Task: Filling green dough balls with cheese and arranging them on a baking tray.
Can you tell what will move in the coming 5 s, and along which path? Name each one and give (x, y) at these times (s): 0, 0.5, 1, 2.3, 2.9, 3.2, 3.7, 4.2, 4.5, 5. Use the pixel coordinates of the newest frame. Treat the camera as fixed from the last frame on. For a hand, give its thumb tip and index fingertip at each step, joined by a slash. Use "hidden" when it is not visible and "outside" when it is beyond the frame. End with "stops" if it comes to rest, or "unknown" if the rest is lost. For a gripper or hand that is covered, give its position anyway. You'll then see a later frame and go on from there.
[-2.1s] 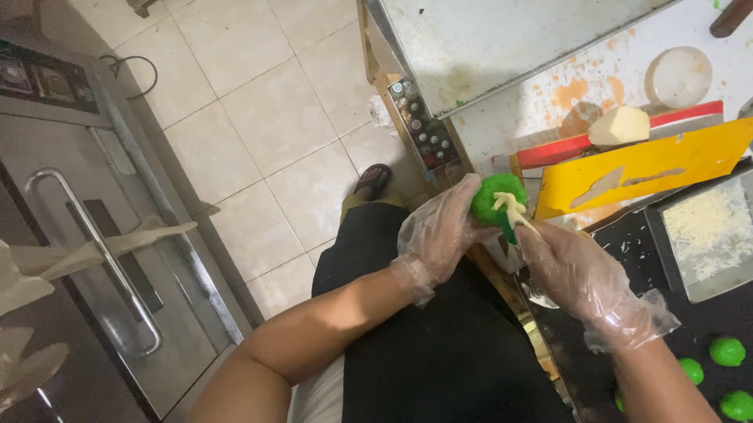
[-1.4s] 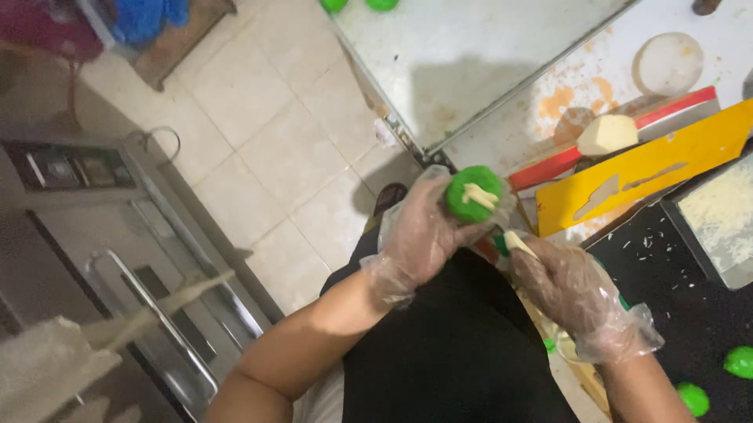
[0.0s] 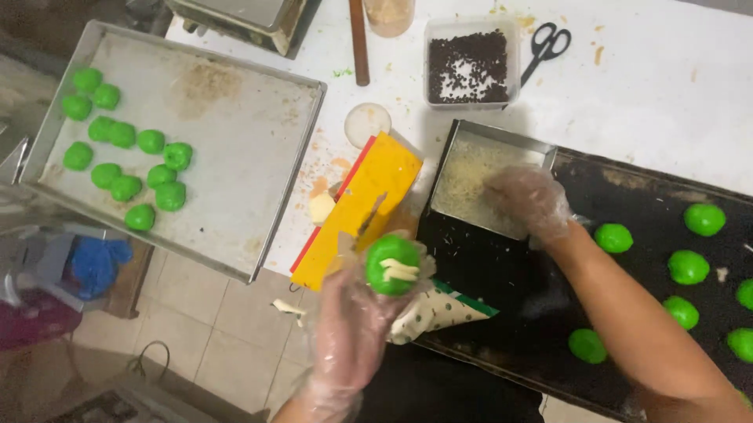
green dough ball: (392, 264) (457, 227) (473, 222) (459, 209) (454, 207) (460, 211) (460, 213) (465, 211) (460, 211) (466, 207)
left hand: (355, 263)/(387, 262) (450, 226)/(449, 223) (492, 243)/(462, 212) (479, 224)/(444, 201) (475, 226)/(436, 202) (486, 233)/(438, 200) (483, 229)/(442, 200) (483, 230)/(446, 196) (478, 228)/(442, 199) (484, 229)/(445, 189)
right hand: (484, 187)/(493, 187) (515, 202)/(515, 189) (506, 203)/(530, 221) (490, 201)/(492, 192) (509, 192)/(505, 185) (502, 212)/(501, 199) (497, 206)/(498, 195) (501, 196)/(500, 196) (514, 210)/(528, 223) (492, 203)/(500, 195)

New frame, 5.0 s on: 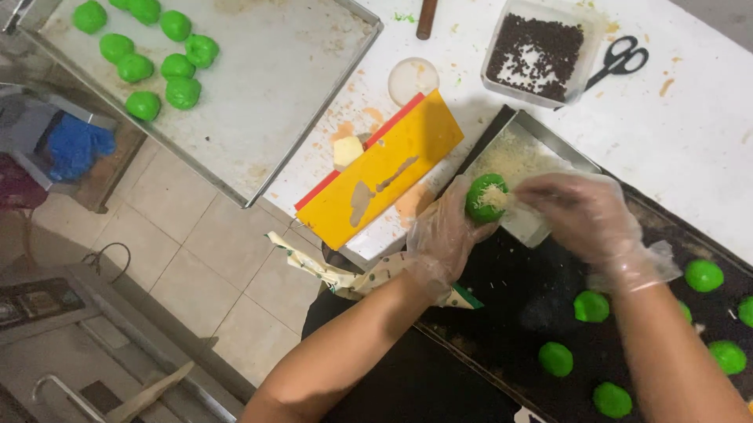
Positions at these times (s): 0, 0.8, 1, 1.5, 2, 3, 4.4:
green dough ball: (487, 197) (495, 198) (504, 196) (498, 212) (468, 237) (276, 194) (399, 269)
left hand: (499, 224)/(472, 174) (488, 222)/(478, 182) (478, 199)/(494, 184) (459, 220)/(509, 174) (438, 233)/(494, 191) (265, 200)/(333, 159) (396, 268)/(428, 248)
right hand: (515, 201)/(524, 195) (493, 226)/(486, 167) (516, 219)/(498, 168) (509, 233)/(490, 171) (473, 270)/(459, 241) (266, 210)/(248, 192) (391, 304)/(392, 275)

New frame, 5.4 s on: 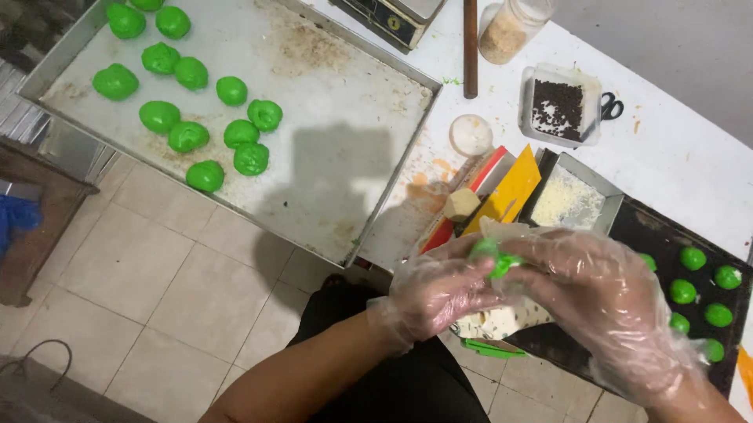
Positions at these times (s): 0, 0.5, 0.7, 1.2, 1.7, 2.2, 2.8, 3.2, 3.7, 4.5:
green dough ball: (495, 257) (486, 264) (493, 261) (574, 294) (552, 275) (493, 259) (477, 252) (526, 258) (582, 272) (488, 252)
left hand: (492, 289)/(503, 277) (489, 267)/(502, 237) (500, 270)/(516, 243) (575, 287)/(570, 264) (549, 281)/(537, 239) (475, 256)/(491, 231) (469, 255)/(482, 224) (524, 265)/(524, 226) (567, 273)/(558, 235) (470, 283)/(465, 276)
right hand: (509, 278)/(505, 243) (524, 293)/(506, 251) (531, 291)/(497, 241) (594, 290)/(577, 298) (583, 313)/(577, 272) (542, 282)/(528, 247) (520, 284)/(505, 249) (559, 275)/(565, 250) (620, 276)/(609, 262) (523, 255)/(510, 252)

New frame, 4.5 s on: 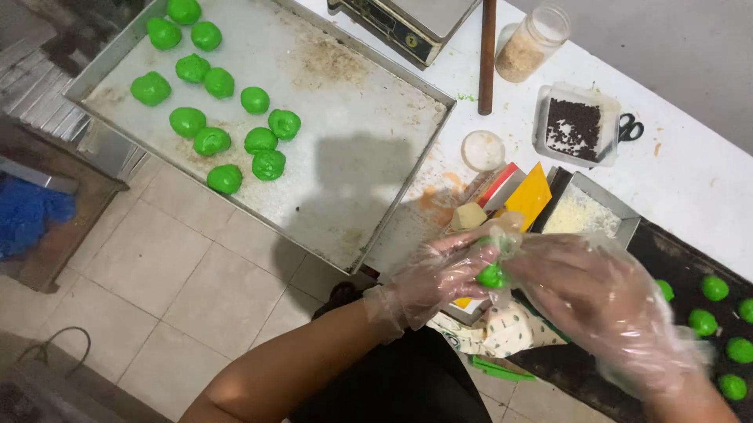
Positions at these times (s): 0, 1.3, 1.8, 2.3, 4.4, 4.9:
green dough ball: (492, 268) (546, 294) (559, 302) (517, 284) (569, 309) (506, 290)
left hand: (474, 298)/(470, 291) (542, 284)/(545, 255) (553, 291)/(555, 263) (505, 280)/(518, 245) (554, 292)/(553, 260) (483, 292)/(518, 257)
right hand: (521, 271)/(508, 268) (579, 301)/(572, 284) (594, 308)/(574, 294) (550, 293)/(548, 282) (605, 324)/(585, 300) (582, 310)/(552, 293)

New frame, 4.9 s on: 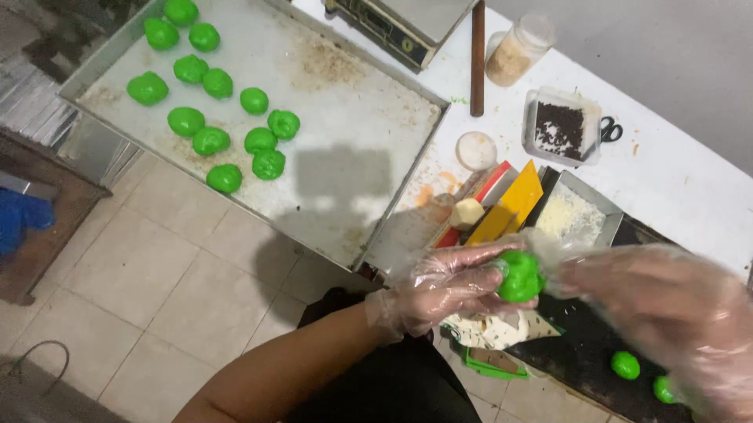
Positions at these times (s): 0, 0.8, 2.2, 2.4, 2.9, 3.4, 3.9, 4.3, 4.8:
green dough ball: (518, 275) (488, 262) (530, 270) (518, 261) (478, 288) (470, 274) (559, 299) (627, 324) (597, 320)
left hand: (499, 277)/(526, 244) (480, 254)/(505, 232) (520, 273)/(534, 241) (500, 273)/(513, 235) (472, 271)/(501, 258) (463, 257)/(487, 237) (551, 289)/(565, 268) (610, 323)/(614, 287) (571, 322)/(573, 286)
right hand: (592, 289)/(564, 274) (515, 281)/(504, 268) (567, 292)/(551, 252) (542, 278)/(524, 256) (527, 299)/(491, 276) (506, 300)/(487, 267) (600, 307)/(579, 295) (661, 329)/(635, 319) (627, 349)/(615, 320)

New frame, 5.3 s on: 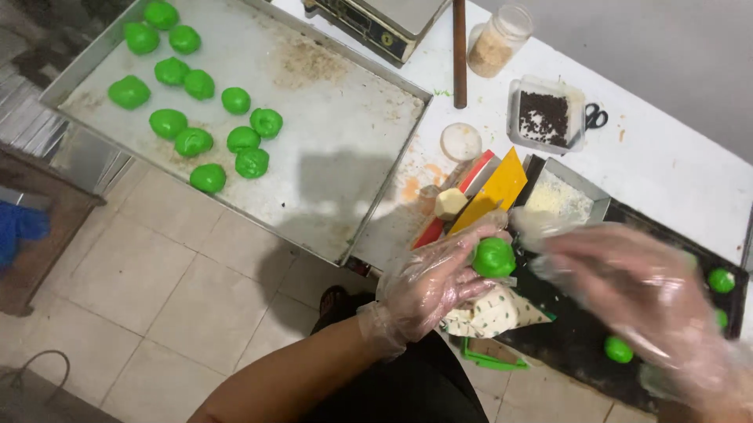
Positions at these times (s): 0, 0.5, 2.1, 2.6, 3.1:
green dough ball: (493, 257) (508, 285) (642, 234) (639, 234) (657, 235)
left hand: (468, 242)/(499, 230) (497, 273)/(536, 244) (499, 348)/(491, 316) (602, 281)/(567, 262) (608, 285)/(583, 264)
right hand: (555, 279)/(542, 251) (525, 300)/(516, 267) (640, 239)/(653, 221) (633, 236)/(636, 220) (649, 234)/(653, 223)

